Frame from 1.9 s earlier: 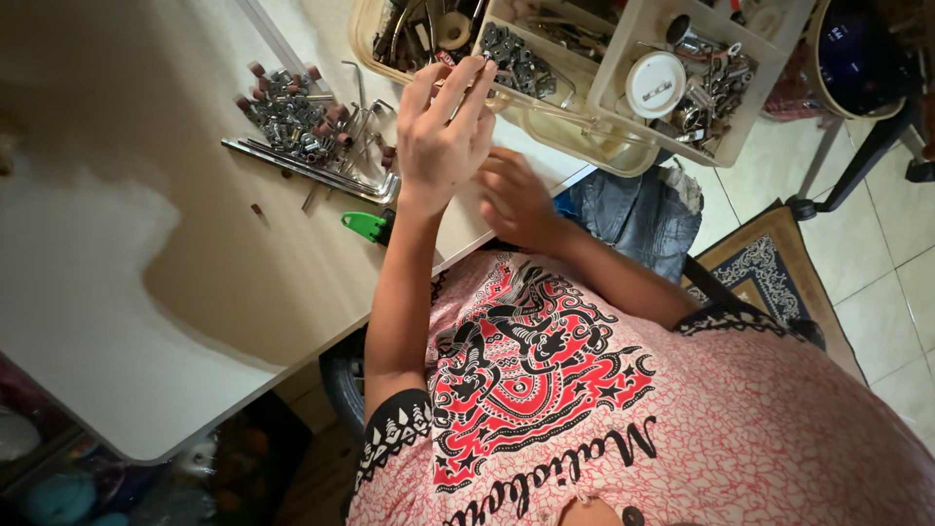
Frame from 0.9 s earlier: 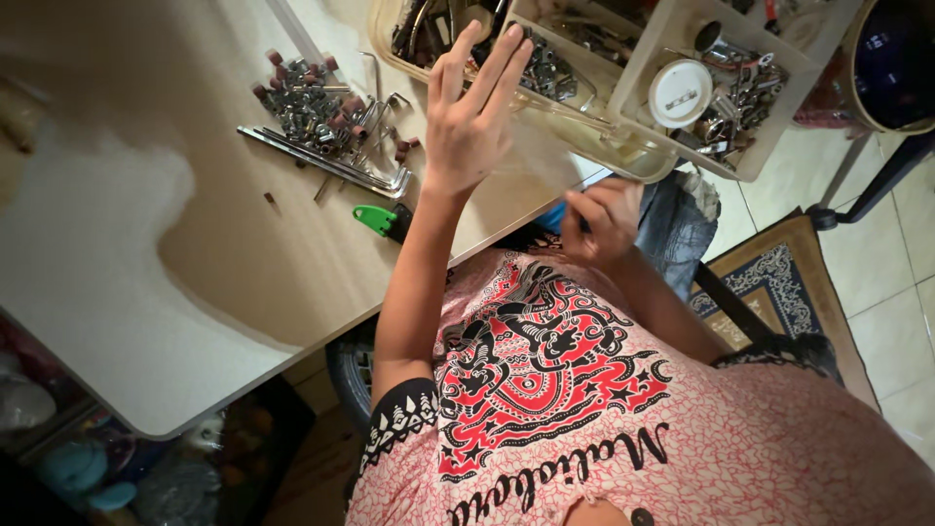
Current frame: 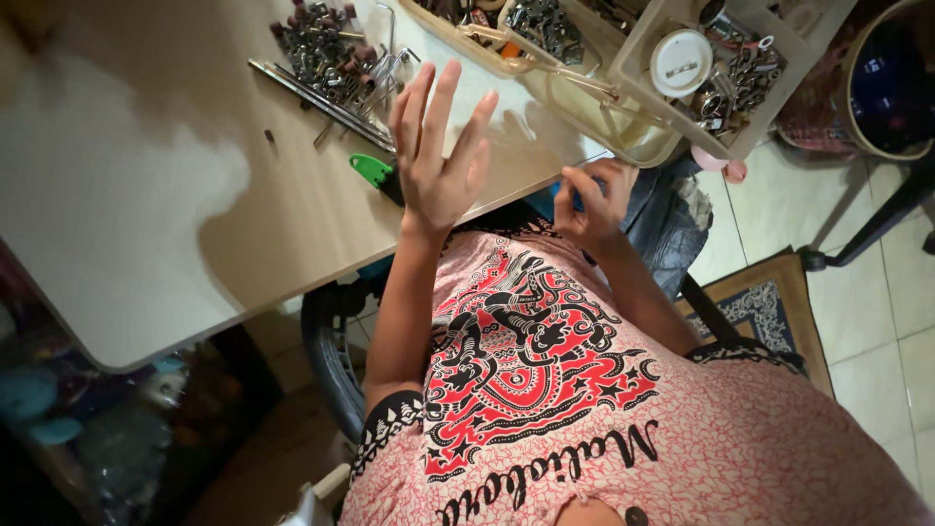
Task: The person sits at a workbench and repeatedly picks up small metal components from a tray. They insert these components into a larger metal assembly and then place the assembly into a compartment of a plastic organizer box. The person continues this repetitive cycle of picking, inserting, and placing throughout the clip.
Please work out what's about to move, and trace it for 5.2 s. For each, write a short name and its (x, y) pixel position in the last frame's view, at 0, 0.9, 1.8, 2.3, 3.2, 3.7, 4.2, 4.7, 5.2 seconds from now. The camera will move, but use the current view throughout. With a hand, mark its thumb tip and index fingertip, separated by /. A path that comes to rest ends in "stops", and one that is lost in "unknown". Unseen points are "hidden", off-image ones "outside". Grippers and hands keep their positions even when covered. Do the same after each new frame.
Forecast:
small metal socket bit: (405, 57) (405, 57) (405, 57) (424, 84) (459, 132) (529, 135) (553, 27) hidden hidden
left hand: (475, 129)/(491, 92) (416, 170)/(420, 152) (335, 176)/(319, 147) (334, 170)/(318, 141) (441, 150)/(441, 129) (531, 150)/(529, 117) (559, 35)/(553, 9) (557, 15)/outside (569, 37)/outside
right hand: (570, 179)/(567, 170) (562, 144)/(557, 128) (446, 96)/(425, 69) (432, 87)/(410, 56) (473, 129)/(464, 118) (544, 151)/(553, 118) (514, 151)/(509, 143) (508, 137)/(500, 111) (509, 135)/(504, 111)

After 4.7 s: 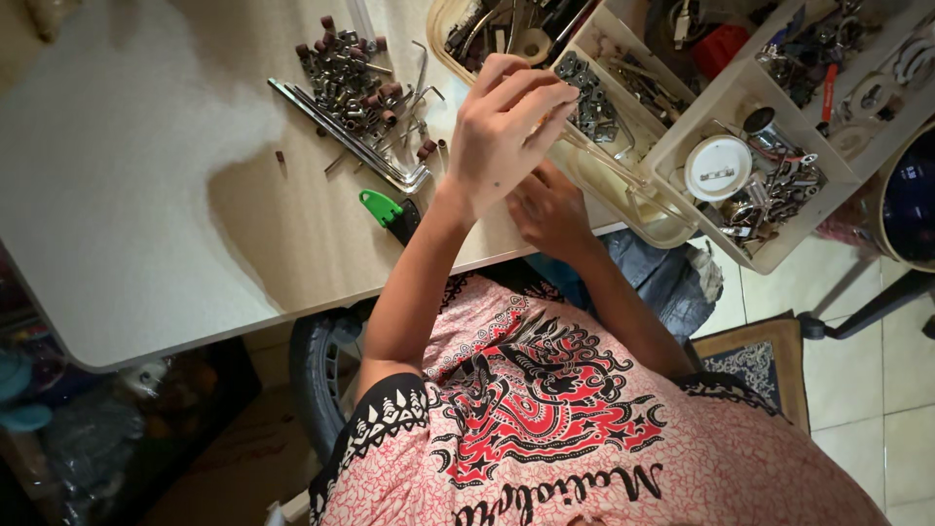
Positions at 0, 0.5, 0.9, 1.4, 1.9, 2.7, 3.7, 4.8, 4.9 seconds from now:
left hand: (568, 100)/(568, 87) (577, 121)/(576, 61) (573, 122)/(574, 66) (566, 122)/(578, 74) (564, 122)/(579, 82) (564, 121)/(579, 71) (430, 198)/(432, 190) (382, 238)/(366, 221) (373, 238)/(354, 220)
right hand: (510, 194)/(506, 170) (512, 191)/(510, 169) (512, 190)/(511, 170) (514, 189)/(511, 169) (514, 191)/(512, 169) (514, 193)/(514, 174) (573, 208)/(571, 196) (551, 211)/(540, 189) (539, 209)/(525, 190)

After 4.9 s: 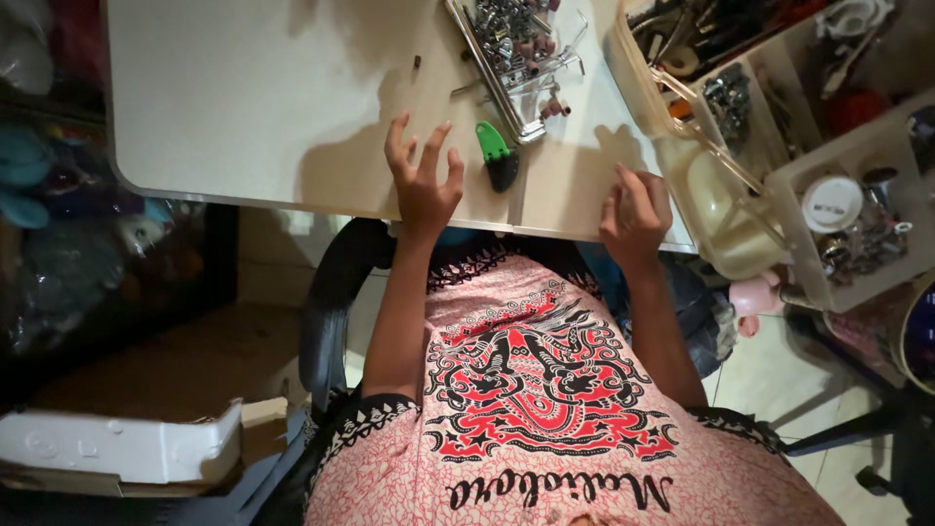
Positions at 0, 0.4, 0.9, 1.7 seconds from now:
left hand: (453, 153)/(449, 126) (437, 141)/(435, 111) (437, 137)/(436, 106) (480, 136)/(479, 113)
right hand: (619, 194)/(620, 168) (584, 134)/(582, 106) (554, 94)/(568, 82) (565, 111)/(573, 103)

